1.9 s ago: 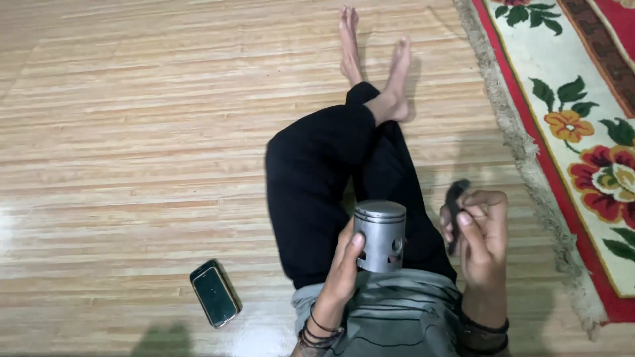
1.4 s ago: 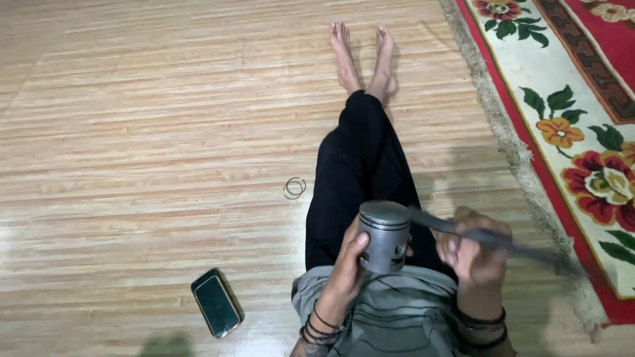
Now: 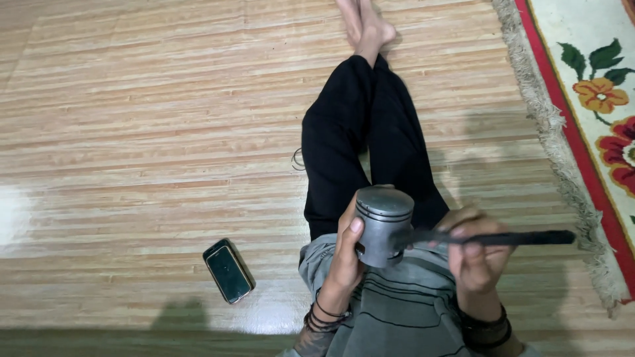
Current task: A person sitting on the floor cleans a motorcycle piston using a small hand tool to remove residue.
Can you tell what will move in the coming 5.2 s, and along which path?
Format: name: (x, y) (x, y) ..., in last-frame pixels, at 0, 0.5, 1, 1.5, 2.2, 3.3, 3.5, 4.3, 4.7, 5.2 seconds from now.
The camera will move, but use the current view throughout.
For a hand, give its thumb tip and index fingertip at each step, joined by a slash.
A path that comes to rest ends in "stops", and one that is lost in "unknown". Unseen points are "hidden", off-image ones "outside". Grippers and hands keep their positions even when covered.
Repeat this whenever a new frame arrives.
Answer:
silver metal piston: (383, 226) (386, 234) (386, 236) (395, 243) (401, 239) (400, 241) (397, 241) (388, 238) (390, 241) (397, 232)
black angled cleaning brush: (483, 239) (477, 251) (490, 249) (496, 263) (517, 249) (512, 258) (510, 254) (497, 253) (497, 250) (485, 254)
left hand: (359, 215)/(387, 197) (365, 222)/(397, 199) (366, 225)/(397, 204) (379, 244)/(399, 205) (387, 240)/(400, 200) (388, 243)/(401, 202) (385, 241)/(400, 204) (368, 237)/(393, 203) (371, 238)/(398, 205) (380, 232)/(394, 195)
right hand: (467, 244)/(455, 234) (459, 257)/(447, 253) (475, 248)/(460, 240) (470, 271)/(470, 260) (499, 248)/(487, 239) (498, 260)/(476, 252) (495, 256)/(475, 250) (469, 252)/(457, 249) (482, 253)/(464, 247) (466, 258)/(450, 250)

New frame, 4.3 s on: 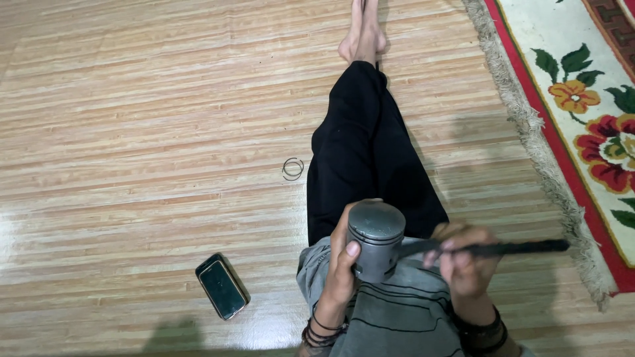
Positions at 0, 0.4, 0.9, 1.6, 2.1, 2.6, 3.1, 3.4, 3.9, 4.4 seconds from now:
silver metal piston: (375, 241) (378, 244) (384, 235) (375, 239) (380, 229) (376, 223) (383, 231) (399, 149) (408, 157) (424, 183)
black angled cleaning brush: (481, 250) (481, 248) (469, 252) (475, 252) (470, 249) (481, 231) (473, 226) (527, 144) (516, 160) (542, 184)
left hand: (355, 241)/(379, 207) (358, 242)/(384, 208) (367, 236)/(380, 199) (358, 236)/(378, 201) (365, 226)/(376, 191) (357, 221)/(364, 189) (374, 238)/(378, 189) (389, 127)/(372, 85) (376, 154)/(405, 131) (393, 187)/(398, 140)
right hand: (455, 251)/(443, 248) (466, 251)/(449, 247) (451, 257)/(436, 250) (451, 254)/(437, 249) (448, 252)/(432, 247) (460, 230)/(445, 223) (458, 230)/(441, 222) (518, 144)/(500, 136) (514, 168)/(494, 156) (558, 192)/(529, 178)

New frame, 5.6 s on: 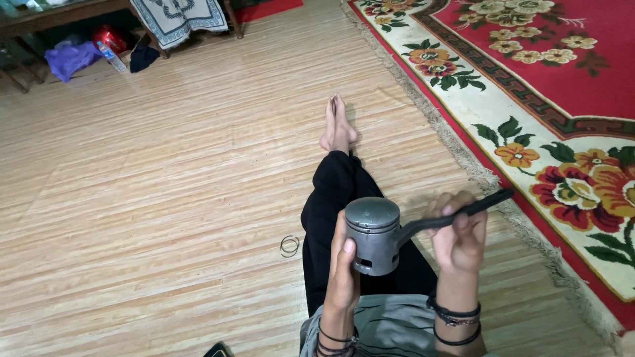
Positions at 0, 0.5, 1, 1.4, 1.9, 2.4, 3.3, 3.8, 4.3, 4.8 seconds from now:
silver metal piston: (373, 236) (376, 237) (380, 238) (366, 242) (364, 248) (365, 245) (350, 234) stops
black angled cleaning brush: (453, 218) (459, 219) (447, 232) (445, 227) (457, 219) (439, 241) (450, 227) (436, 240) (449, 234) (450, 233)
left hand: (349, 238)/(359, 205) (355, 239)/(368, 207) (360, 241)/(369, 208) (356, 260)/(351, 211) (348, 260)/(365, 226) (341, 244)/(370, 201) (337, 252)/(332, 197) (343, 256)/(328, 200) (340, 254)/(330, 197) (345, 249)/(328, 199)
right hand: (458, 219)/(444, 216) (463, 222)/(450, 218) (452, 234)/(438, 229) (451, 230)/(436, 226) (463, 220)/(451, 217) (440, 241)/(428, 241) (445, 225)/(439, 226) (426, 242)/(422, 245) (442, 232)/(438, 232) (439, 234)/(435, 236)

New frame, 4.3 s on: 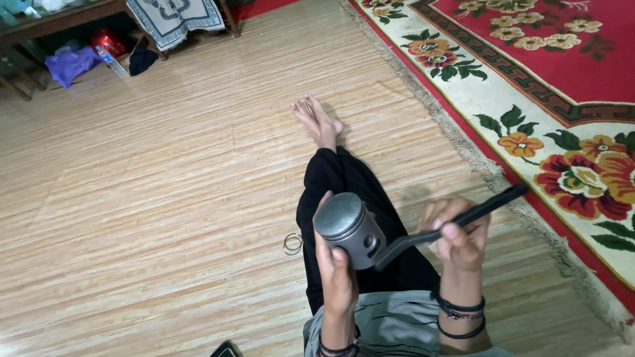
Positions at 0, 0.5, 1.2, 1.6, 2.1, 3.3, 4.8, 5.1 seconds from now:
silver metal piston: (349, 231) (350, 228) (355, 230) (362, 235) (379, 240) (358, 245) (358, 248) (361, 251)
black angled cleaning brush: (449, 228) (450, 227) (461, 218) (446, 220) (455, 224) (442, 223) (433, 236) (443, 229)
left hand: (339, 252)/(329, 195) (343, 247)/(326, 196) (347, 250)/(337, 195) (351, 251)/(347, 197) (363, 247)/(367, 200) (336, 246)/(355, 203) (347, 261)/(352, 206) (350, 260)/(357, 208)
right hand: (442, 227)/(438, 227) (439, 228)/(436, 230) (463, 214)/(456, 216) (445, 215)/(438, 219) (460, 220)/(449, 220) (449, 224)/(437, 225) (438, 241)/(427, 239) (447, 233)/(437, 231)

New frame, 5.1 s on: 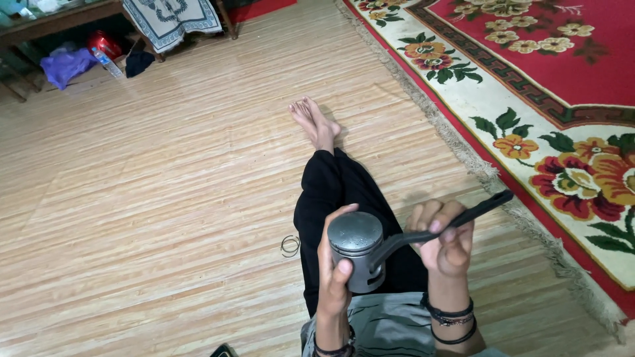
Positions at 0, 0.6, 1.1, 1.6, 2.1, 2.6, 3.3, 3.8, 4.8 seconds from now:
black angled cleaning brush: (440, 230) (432, 237) (443, 222) (443, 226) (434, 235) (425, 250) (425, 251) (428, 250) (444, 239)
right hand: (443, 234)/(433, 232) (436, 239)/(425, 236) (450, 224)/(437, 222) (450, 226)/(438, 225) (442, 238)/(431, 235) (431, 253)/(421, 248) (430, 253)/(420, 251) (430, 253)/(419, 251) (451, 239)/(438, 236)

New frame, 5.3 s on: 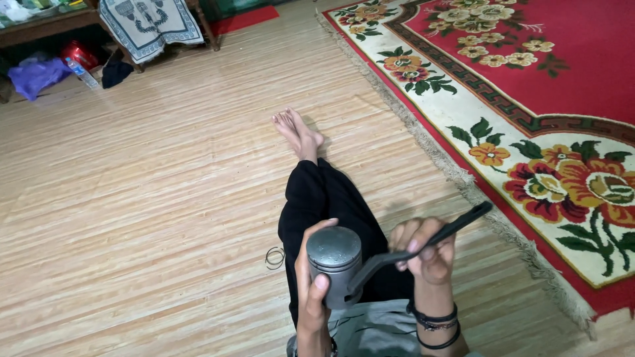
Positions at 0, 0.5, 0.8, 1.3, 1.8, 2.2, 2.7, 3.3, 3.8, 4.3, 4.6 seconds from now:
silver metal piston: (335, 267) (335, 264) (335, 264) (337, 263) (343, 260) (344, 259) (349, 258) (347, 264) stops
black angled cleaning brush: (419, 251) (413, 253) (422, 235) (417, 241) (424, 249) (429, 244) (432, 241) (425, 255) (436, 237) stops
left hand: (324, 275)/(336, 223) (322, 272)/(336, 222) (321, 272)/(335, 221) (324, 273)/(334, 220) (328, 269)/(339, 217) (332, 268)/(337, 215) (343, 270)/(345, 217) (342, 274)/(349, 222) stops
right hand: (422, 253)/(411, 251) (414, 256)/(403, 255) (434, 249)/(417, 236) (424, 257)/(411, 244) (431, 268)/(420, 251) (438, 271)/(422, 245) (440, 243)/(429, 240) (432, 254)/(421, 254) (447, 258)/(435, 238) (439, 248)/(432, 244) (442, 239)/(432, 238)

